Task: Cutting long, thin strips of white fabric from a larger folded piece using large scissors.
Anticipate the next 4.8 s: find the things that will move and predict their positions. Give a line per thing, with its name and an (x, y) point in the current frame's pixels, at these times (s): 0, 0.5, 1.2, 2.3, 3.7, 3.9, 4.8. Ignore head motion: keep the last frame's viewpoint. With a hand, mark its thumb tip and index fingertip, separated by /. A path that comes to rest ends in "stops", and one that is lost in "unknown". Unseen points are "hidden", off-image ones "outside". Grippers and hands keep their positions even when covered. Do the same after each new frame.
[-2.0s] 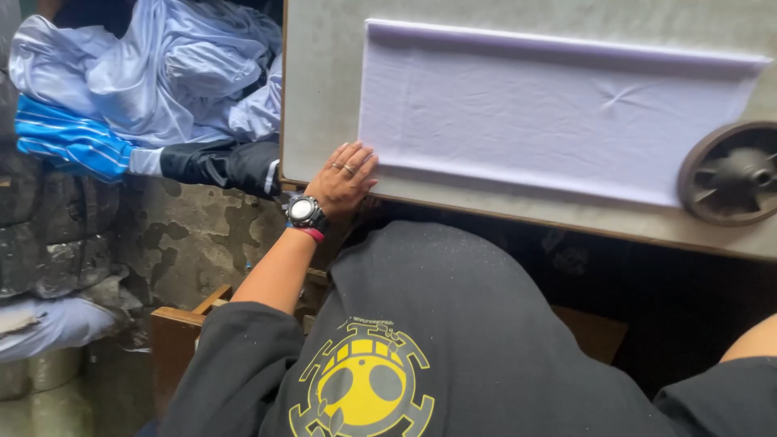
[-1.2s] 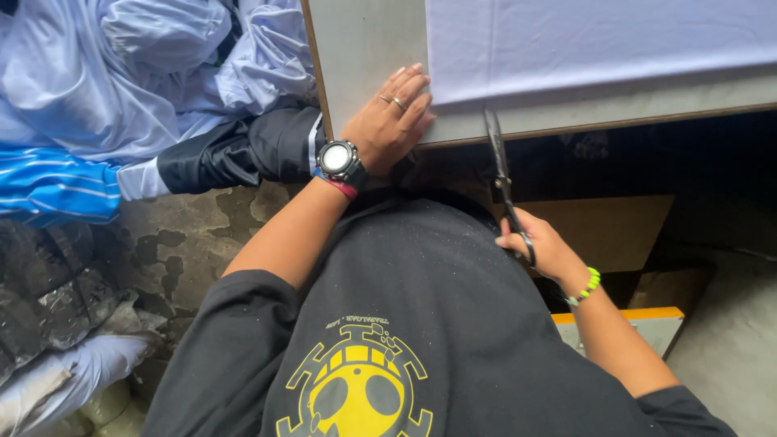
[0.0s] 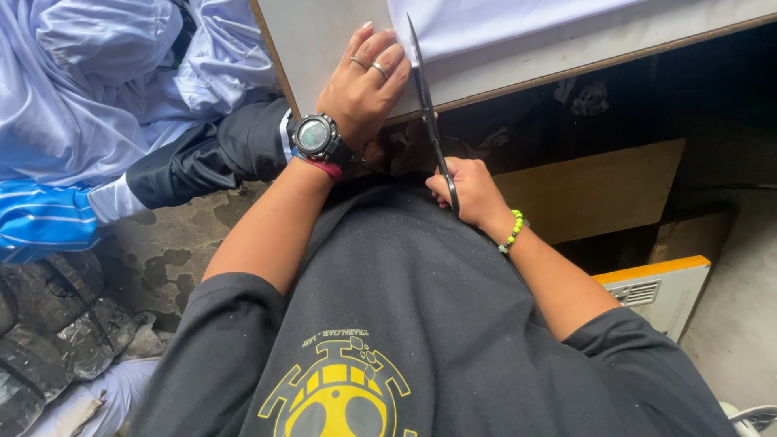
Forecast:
large black scissors: (430, 117) (423, 95) (419, 68) (410, 11) outside outside (495, 160)
thin white fabric trimming: hidden hidden (393, 1) outside outside outside hidden
left hand: (393, 66)/(406, 62) (395, 65)/(408, 62) (393, 70)/(407, 64) (401, 79)/(407, 65) (397, 82)/(408, 66) (399, 83)/(410, 65) (363, 190)/(369, 176)
right hand: (432, 182)/(438, 196) (426, 165)/(433, 177) (424, 145)/(431, 163) (408, 91)/(419, 116) (396, 26)/(402, 52) (392, 25)/(400, 48) (488, 212)/(508, 223)

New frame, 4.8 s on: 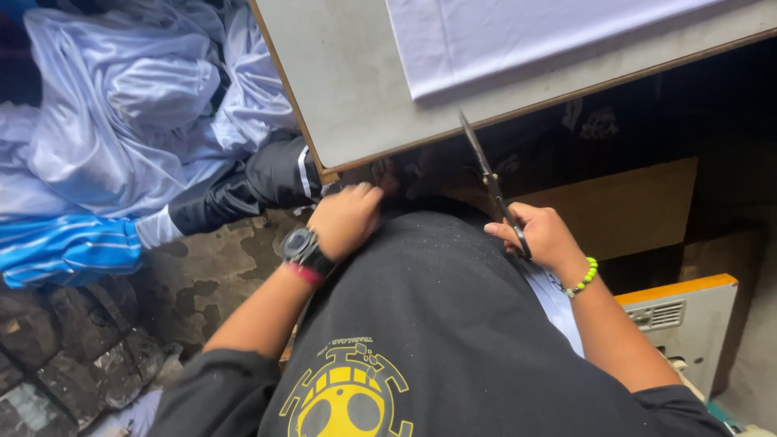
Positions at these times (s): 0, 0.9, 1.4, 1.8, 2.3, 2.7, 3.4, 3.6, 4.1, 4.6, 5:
large black scissors: (490, 181) (475, 175) (455, 155) (444, 146) (441, 132) (443, 132) (434, 91) (431, 85) (425, 58) (419, 28) (417, 27)
white fabric strip: hidden hidden hidden hidden hidden hidden (411, 51) (407, 43) (406, 33) (403, 25) (395, 11)
left hand: (372, 213)/(377, 201) (398, 86)/(408, 82) (398, 85)/(411, 83) (415, 101)/(419, 97) (409, 98)/(419, 95) (405, 95)/(417, 95) (409, 96)/(418, 94) (408, 98)/(417, 93) (417, 103)/(420, 94) stops
right hand: (487, 229)/(508, 239) (470, 224)/(492, 231) (457, 213)/(467, 215) (446, 203)/(457, 205) (442, 192)/(453, 191) (446, 193)/(457, 198) (440, 154)/(446, 161) (439, 152)/(448, 159) (421, 123)/(432, 135) (414, 94)/(425, 110) (413, 90)/(424, 108)

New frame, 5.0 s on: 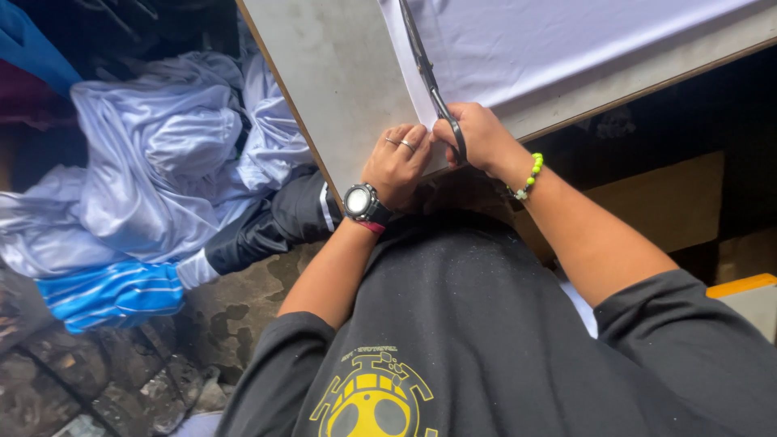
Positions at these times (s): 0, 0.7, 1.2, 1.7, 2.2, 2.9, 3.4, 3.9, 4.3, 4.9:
large black scissors: (426, 70) (414, 42) (414, 19) (551, 51) (574, 29) (565, 102) (540, 179) (515, 179) (497, 170) (478, 160)
white fabric strip: (404, 58) (396, 42) (399, 51) (410, 50) (410, 50) (401, 36) (402, 87) (404, 79) stops
left hand: (432, 145)/(433, 135) (427, 148)/(431, 137) (431, 159)/(433, 138) (426, 223)/(415, 217) (443, 219)/(428, 212) (438, 120)/(424, 72) (448, 155)/(442, 133) (430, 107)/(447, 107) (428, 107)/(444, 109) (452, 120)/(452, 119)
right hand: (427, 128)/(439, 142) (418, 107)/(427, 119) (433, 96)/(438, 109) (530, 122)/(541, 131) (558, 104)/(572, 112) (558, 164)/(582, 165) (551, 232)/(578, 236) (521, 234)/(519, 239) (504, 226)/(505, 232) (483, 216)/(488, 221)

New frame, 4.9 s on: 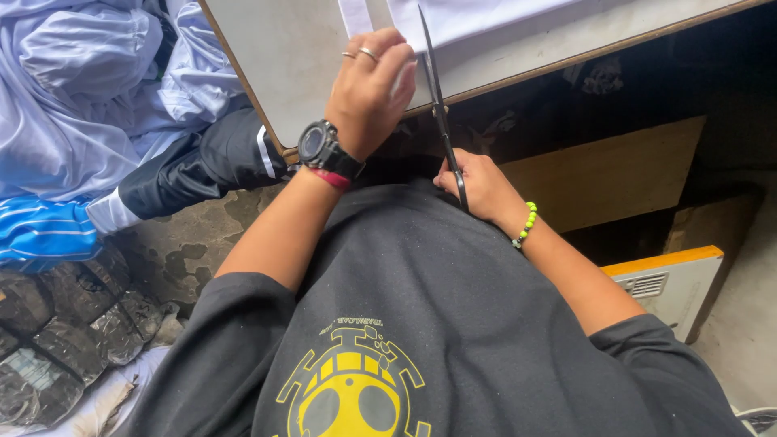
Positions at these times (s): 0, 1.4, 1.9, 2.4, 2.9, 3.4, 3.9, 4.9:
large black scissors: (439, 112) (441, 106) (434, 80) (430, 50) (423, 19) outside outside outside
white fabric strip: hidden hidden (401, 4) outside outside outside outside outside
right hand: (438, 178)/(444, 184) (439, 174)/(452, 186) (440, 152)/(452, 168) (437, 129)/(449, 145) (424, 102)/(434, 124) (416, 69)/(430, 95) (412, 39)/(425, 67) (398, 10)/(410, 40)

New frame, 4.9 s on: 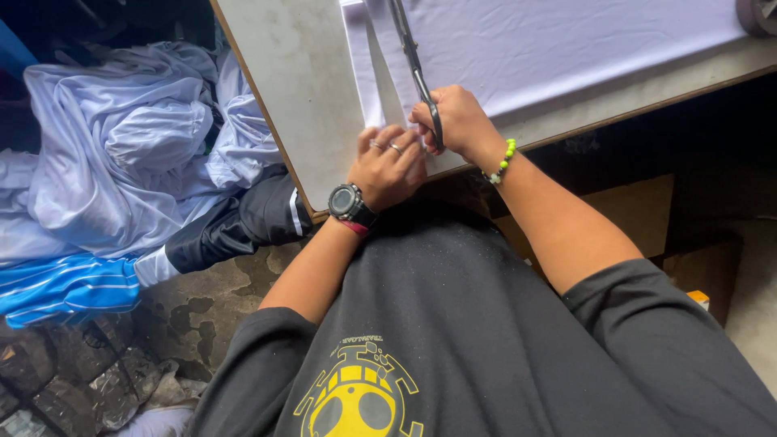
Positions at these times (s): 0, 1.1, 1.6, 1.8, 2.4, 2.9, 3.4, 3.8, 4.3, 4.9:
large black scissors: (410, 51) (493, 202) (477, 196) (466, 189) (458, 179) (459, 172) (454, 152) (454, 143) (452, 130) (448, 110)
white fabric strip: (396, 63) (392, 89) stops
white fabric strip: hidden hidden hidden hidden hidden hidden (429, 99) (428, 95) (425, 85) (424, 78)
left hand: (424, 154)/(419, 147) (419, 128)/(435, 131) (416, 128)/(431, 129) (416, 126)/(432, 128) (435, 143)/(440, 139) (427, 142)/(436, 139) (429, 143)/(437, 136) (430, 143)/(437, 138) (438, 148)/(435, 140) (438, 147)/(436, 140)
right hand: (410, 112)/(419, 131) (501, 254)/(515, 267) (481, 250)/(488, 257) (469, 242)/(478, 251) (459, 233)/(470, 241) (464, 227)/(476, 237) (458, 208)/(467, 217) (458, 201)/(469, 212) (453, 188)/(462, 203) (448, 167)/(458, 183)

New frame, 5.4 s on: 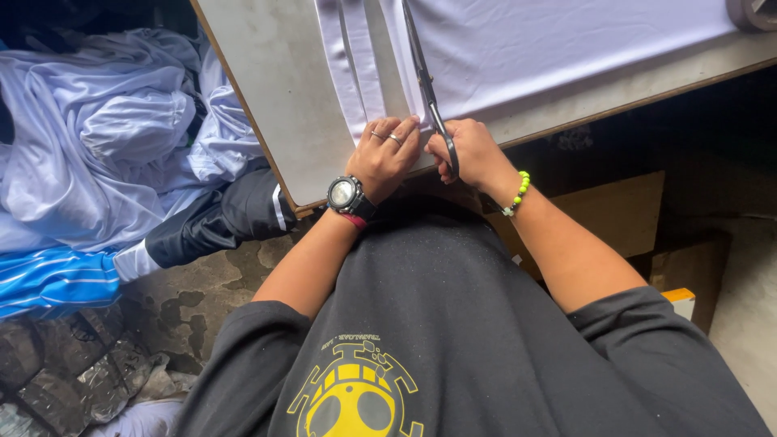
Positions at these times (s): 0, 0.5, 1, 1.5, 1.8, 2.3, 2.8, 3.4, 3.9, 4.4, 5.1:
large black scissors: (426, 84) (420, 60) (416, 43) (410, 26) (413, 28) (490, 167) (495, 196) (491, 195) (464, 170) (463, 166) (460, 161)
white fabric strip: (363, 58) (363, 58) (363, 58) (363, 58) (363, 58) (365, 58) (369, 96) stops
white fabric strip: (403, 58) (402, 52) (400, 46) (398, 43) (397, 47) (385, 47) (392, 87) stops
left hand: (419, 138)/(417, 132) (420, 138)/(418, 132) (422, 137)/(419, 131) (421, 141)/(419, 133) (419, 142)/(415, 137) (442, 155)/(445, 102) (416, 108)/(430, 108) (416, 111)/(431, 112) (417, 111)/(431, 112) (428, 130)/(438, 123) (431, 132)/(439, 122)
right hand: (427, 142)/(436, 161) (420, 121)/(431, 142) (415, 104)/(426, 125) (410, 94)/(421, 115) (417, 97)/(426, 113) (496, 224)/(512, 238) (503, 247)/(523, 261) (497, 247)/(514, 258) (470, 227)/(474, 235) (468, 223)/(472, 230) (465, 215)/(474, 228)

